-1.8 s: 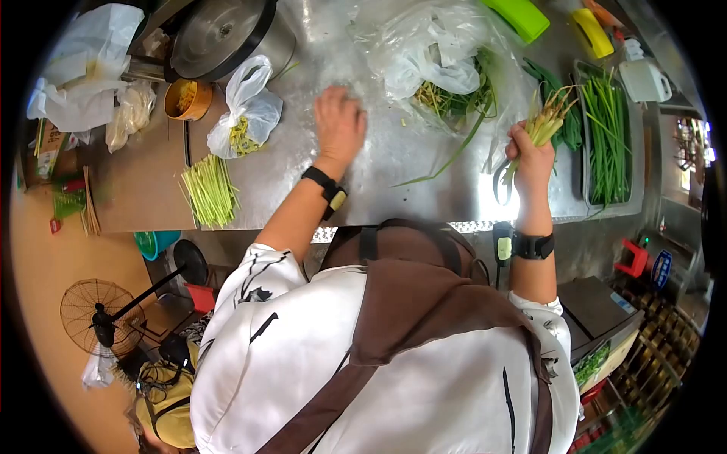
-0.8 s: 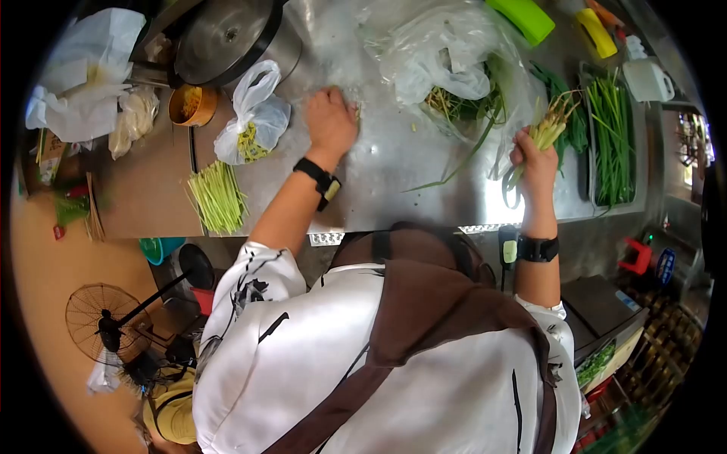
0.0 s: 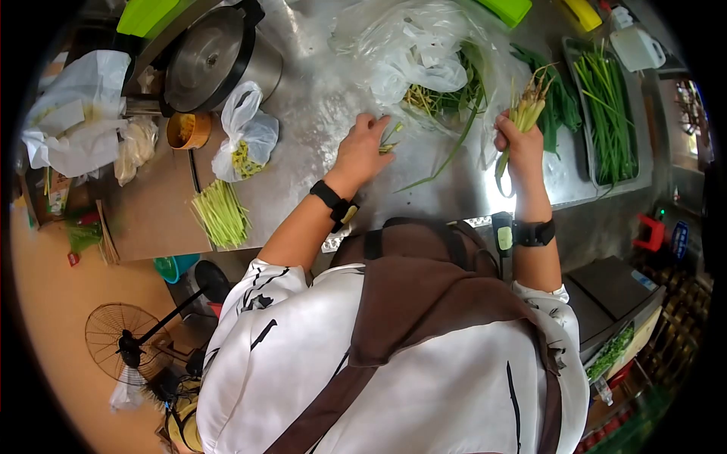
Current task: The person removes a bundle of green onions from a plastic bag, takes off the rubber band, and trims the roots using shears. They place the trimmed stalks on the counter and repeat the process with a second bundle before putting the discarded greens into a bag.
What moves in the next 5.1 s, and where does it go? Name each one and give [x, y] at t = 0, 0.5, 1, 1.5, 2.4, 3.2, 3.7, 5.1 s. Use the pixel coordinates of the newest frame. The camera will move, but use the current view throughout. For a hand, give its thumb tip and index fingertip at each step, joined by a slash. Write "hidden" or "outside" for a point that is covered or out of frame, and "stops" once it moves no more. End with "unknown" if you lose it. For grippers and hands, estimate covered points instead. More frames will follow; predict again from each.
bundle of pale green onion stalks: [523, 119] [515, 122] [521, 132] [526, 142] [545, 133] [508, 90] [472, 116] [435, 149]
long loose green leaf: [452, 155] [452, 155] [452, 155] [452, 155] [455, 107] hidden hidden hidden
small bunch of green onion scraps: [390, 140] [404, 136] [400, 146] hidden hidden hidden hidden hidden
left hand: [391, 152]/[386, 119] [398, 139]/[404, 129] [407, 136]/[406, 132] [444, 137]/[440, 104] [452, 113]/[436, 77] [416, 138]/[415, 116] [461, 159]/[465, 125] [437, 151]/[456, 144]
right hand: [500, 116]/[502, 115] [494, 121]/[495, 119] [501, 129]/[501, 126] [506, 138]/[507, 135] [534, 141]/[539, 136] [512, 97]/[522, 85] [450, 114]/[443, 100] [451, 103]/[439, 101]

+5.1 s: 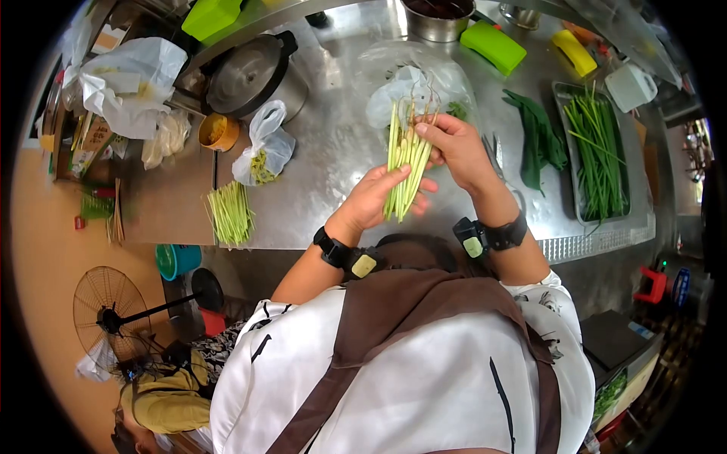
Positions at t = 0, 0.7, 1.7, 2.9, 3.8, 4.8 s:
bundle of pale green onion stalks: [407, 161] [410, 172] [418, 167] [416, 167] [422, 156] [423, 161]
left hand: [407, 161]/[427, 160] [411, 161]/[430, 167] [421, 168]/[434, 171] [423, 168]/[430, 170] stops
right hand: [420, 124]/[413, 124] [415, 138]/[416, 139] [419, 132]/[417, 133] [409, 121]/[406, 113] [445, 124]/[443, 128] [438, 124]/[433, 125]

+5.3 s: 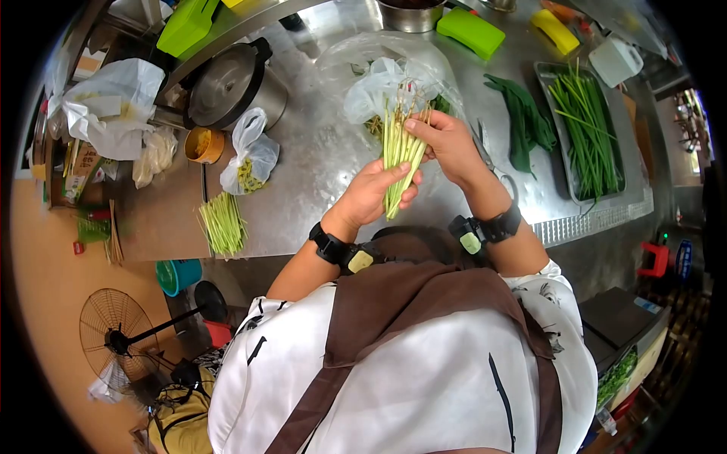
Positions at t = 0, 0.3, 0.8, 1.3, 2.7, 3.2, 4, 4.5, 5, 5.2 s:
bundle of pale green onion stalks: [401, 157] [385, 151] [395, 138] [393, 140] [394, 139] [392, 137] [389, 143] [371, 145] [218, 221] [197, 236]
large silver metal shears: [486, 159] [486, 159] [486, 159] [487, 162] [434, 137] [434, 139] [441, 131] [454, 145] [501, 175] [492, 168]
left hand: [405, 158]/[423, 156] [394, 153]/[407, 149] [403, 137]/[413, 136] [402, 140]/[414, 135] [403, 136]/[420, 142] [402, 133]/[418, 144] [400, 138]/[416, 136] [377, 133]/[396, 126] [229, 218]/[227, 214] [201, 232]/[198, 234]
right hand: [410, 118]/[405, 125] [450, 107]/[438, 114] [484, 133]/[478, 139] [479, 185]/[494, 174] [440, 163]/[439, 148] [437, 164]/[436, 159] [439, 153]/[443, 156] [447, 166]/[457, 144] [493, 170]/[505, 157] [487, 169]/[500, 156]

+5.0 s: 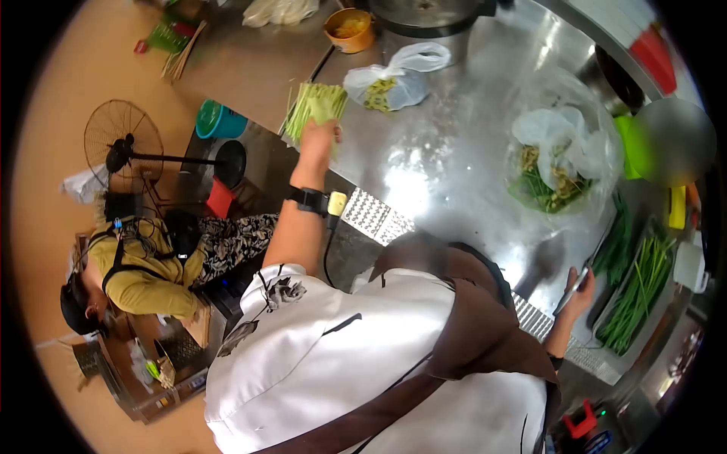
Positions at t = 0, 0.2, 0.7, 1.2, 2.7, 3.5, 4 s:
bundle of pale green onion stalks: [324, 111] [282, 107] [303, 96] [320, 94] hidden hidden hidden
large silver metal shears: [580, 278] [580, 268] [565, 277] [569, 260] [577, 252] stops
clear plastic bag of green trimmings: [559, 153] [559, 153] [559, 153] [559, 153] [520, 148] [564, 172] [419, 182]
red and black handled scissors: hidden hidden hidden hidden hidden [572, 253] [511, 198]
left hand: [338, 117]/[338, 112] [289, 106]/[284, 105] [308, 93]/[294, 91] [330, 96]/[311, 86] [500, 139]/[486, 109] [570, 224]/[587, 166] [376, 173]/[363, 146]
right hand: [573, 266]/[587, 264] [570, 261]/[584, 259] [559, 265]/[575, 270] [562, 260]/[582, 260] [545, 206]/[541, 196] [603, 193]/[599, 162] [503, 210]/[515, 203]

